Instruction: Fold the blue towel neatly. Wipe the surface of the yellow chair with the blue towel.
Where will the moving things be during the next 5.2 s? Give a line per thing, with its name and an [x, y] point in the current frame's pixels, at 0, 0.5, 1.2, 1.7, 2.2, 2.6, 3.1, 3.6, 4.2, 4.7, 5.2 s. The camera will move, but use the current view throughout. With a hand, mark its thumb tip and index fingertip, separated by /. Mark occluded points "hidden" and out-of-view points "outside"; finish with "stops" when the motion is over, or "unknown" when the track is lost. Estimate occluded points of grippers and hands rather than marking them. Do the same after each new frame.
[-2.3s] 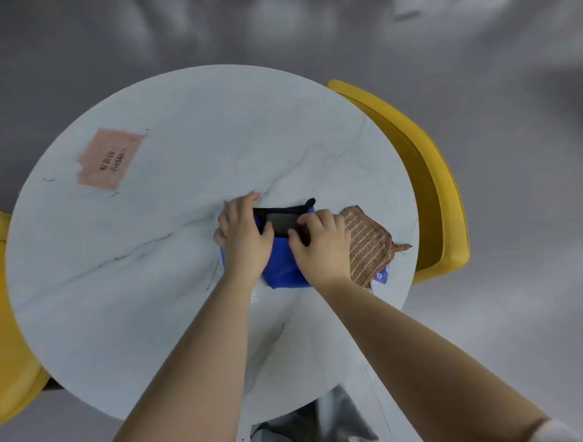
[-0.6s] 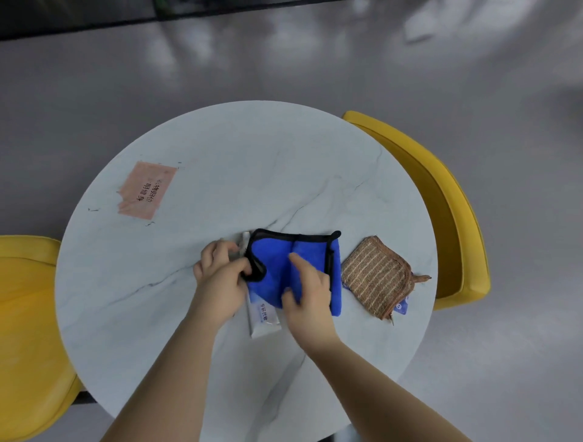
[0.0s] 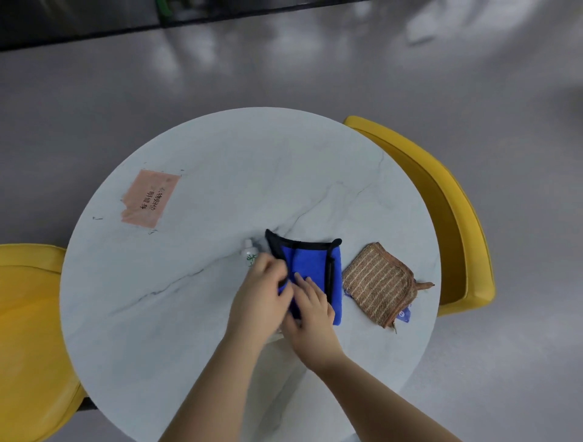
blue towel with black trim: [305, 275] [322, 283] [315, 235] [278, 212] [6, 302] outside outside outside outside outside outside
left hand: [285, 281]/[280, 284] [321, 284]/[314, 269] [311, 243]/[298, 237] [272, 225]/[270, 181] [14, 321]/outside outside outside outside outside outside outside
right hand: [282, 309]/[277, 287] [348, 279]/[351, 283] [318, 220]/[328, 227] [259, 205]/[276, 203] outside outside outside outside outside outside outside

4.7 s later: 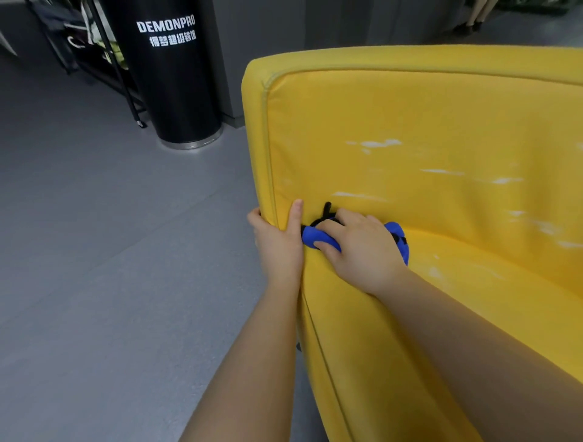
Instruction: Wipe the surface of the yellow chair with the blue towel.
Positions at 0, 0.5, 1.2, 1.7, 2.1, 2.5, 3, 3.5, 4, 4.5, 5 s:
blue towel with black trim: [353, 240] [344, 236] [350, 244] [352, 238] [390, 333] [343, 242] [363, 304] [387, 327] [366, 258] [385, 313] [379, 246]
left hand: [300, 196]/[272, 208] [294, 203]/[277, 204] [295, 207]/[277, 209] [295, 210]/[279, 213] [297, 211]/[283, 215] [294, 212]/[281, 215] [295, 213]/[281, 211] [296, 213]/[282, 212] [300, 215]/[269, 220] [305, 232]/[273, 249] [304, 236]/[279, 250]
right hand: [318, 239]/[319, 229] [314, 248]/[318, 239] [313, 256]/[324, 249] [319, 243]/[330, 235] [351, 365]/[353, 352] [307, 244]/[313, 237] [326, 323]/[337, 312] [338, 347]/[349, 339] [325, 254]/[340, 255] [338, 334]/[353, 329] [335, 247]/[344, 241]

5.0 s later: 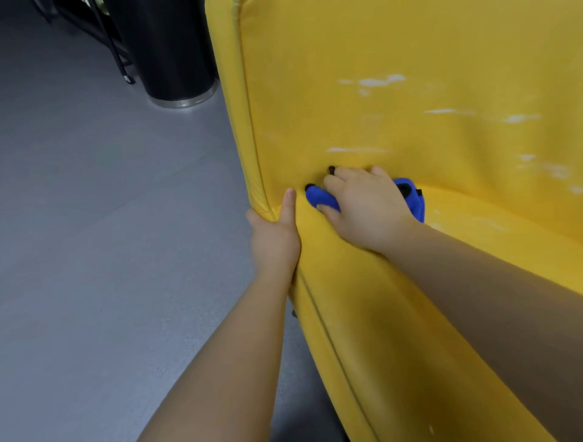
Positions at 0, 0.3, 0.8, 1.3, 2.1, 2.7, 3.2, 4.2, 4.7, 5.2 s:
blue towel with black trim: [365, 199] [399, 315] [356, 207] [357, 208] [353, 198] [383, 234] [397, 264] [396, 210] [406, 238] [445, 327]
left hand: [287, 187]/[263, 205] [287, 187]/[259, 204] [283, 189]/[268, 210] [283, 191]/[269, 214] [285, 190]/[271, 213] [286, 194]/[271, 212] [287, 193]/[269, 210] [308, 197]/[274, 231] [304, 202]/[274, 232] [302, 201]/[267, 224]
right hand: [318, 199]/[329, 194] [353, 354]/[359, 343] [305, 208]/[317, 199] [315, 214]/[326, 204] [312, 201]/[322, 189] [341, 233]/[352, 228] [343, 268]/[357, 267] [353, 196]/[368, 203] [359, 239]/[369, 236] [388, 350]/[395, 344]

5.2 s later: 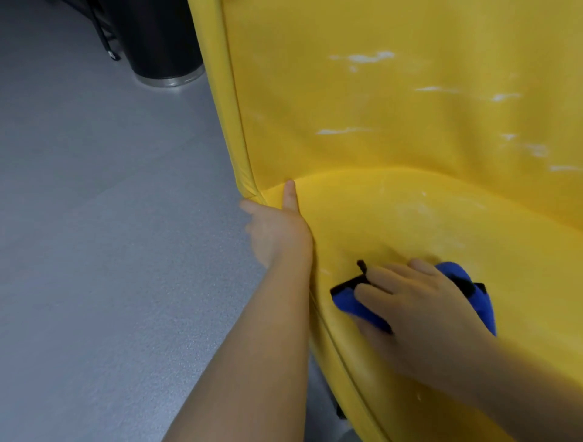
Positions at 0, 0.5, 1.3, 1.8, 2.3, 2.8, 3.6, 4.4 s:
blue towel with black trim: [414, 299] [412, 213] [394, 299] [388, 204] [391, 323] [420, 356] [472, 399] [450, 296]
left hand: [285, 180]/[252, 203] [284, 181]/[246, 198] [286, 181]/[245, 198] [284, 182]/[255, 201] [285, 183]/[254, 202] [285, 182]/[248, 197] [282, 182]/[248, 198] [287, 162]/[242, 166]
right hand: [360, 321]/[368, 315] [358, 211]/[375, 216] [340, 314]/[345, 317] [340, 192]/[350, 192] [333, 333]/[339, 334] [359, 382]/[360, 377] [403, 408]/[405, 395] [393, 275]/[407, 277]

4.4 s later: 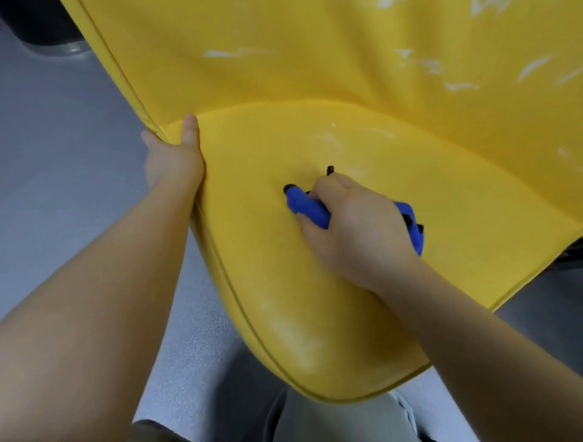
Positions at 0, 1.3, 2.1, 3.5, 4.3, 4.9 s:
blue towel with black trim: [355, 217] [307, 333] [368, 355] [328, 264] [487, 293] [467, 320]
left hand: [188, 112]/[144, 127] [250, 177]/[185, 170] [238, 176]/[179, 165] [237, 174]/[180, 156] stops
right hand: [301, 208]/[316, 208] [257, 361]/[244, 346] [313, 358]/[310, 358] [284, 252]/[285, 238] [445, 243]/[461, 249] [417, 269]/[424, 270]

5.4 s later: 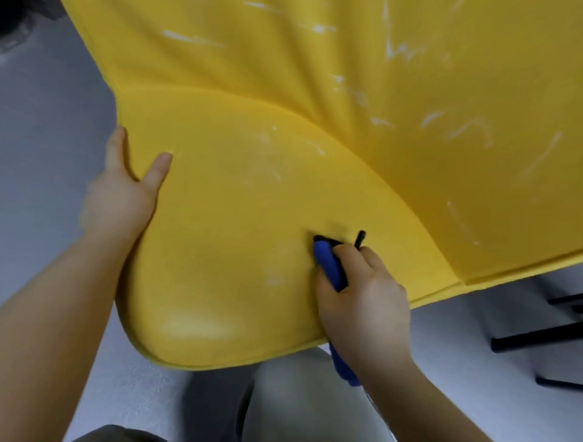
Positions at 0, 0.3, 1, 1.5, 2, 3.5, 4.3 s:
blue towel with black trim: [346, 305] [356, 304] [397, 293] [311, 346] [320, 254] [438, 314] [305, 334]
left hand: [166, 150]/[119, 129] [209, 220]/[194, 187] [202, 220]/[184, 190] [206, 218]/[186, 188] [205, 221]/[186, 190] [202, 225]/[187, 192] [201, 227]/[187, 194]
right hand: [325, 265]/[327, 264] [338, 264]/[344, 257] [372, 236]/[385, 240] [264, 360]/[260, 352] [276, 222]/[281, 222] [395, 267]/[407, 272] [266, 343]/[256, 341]

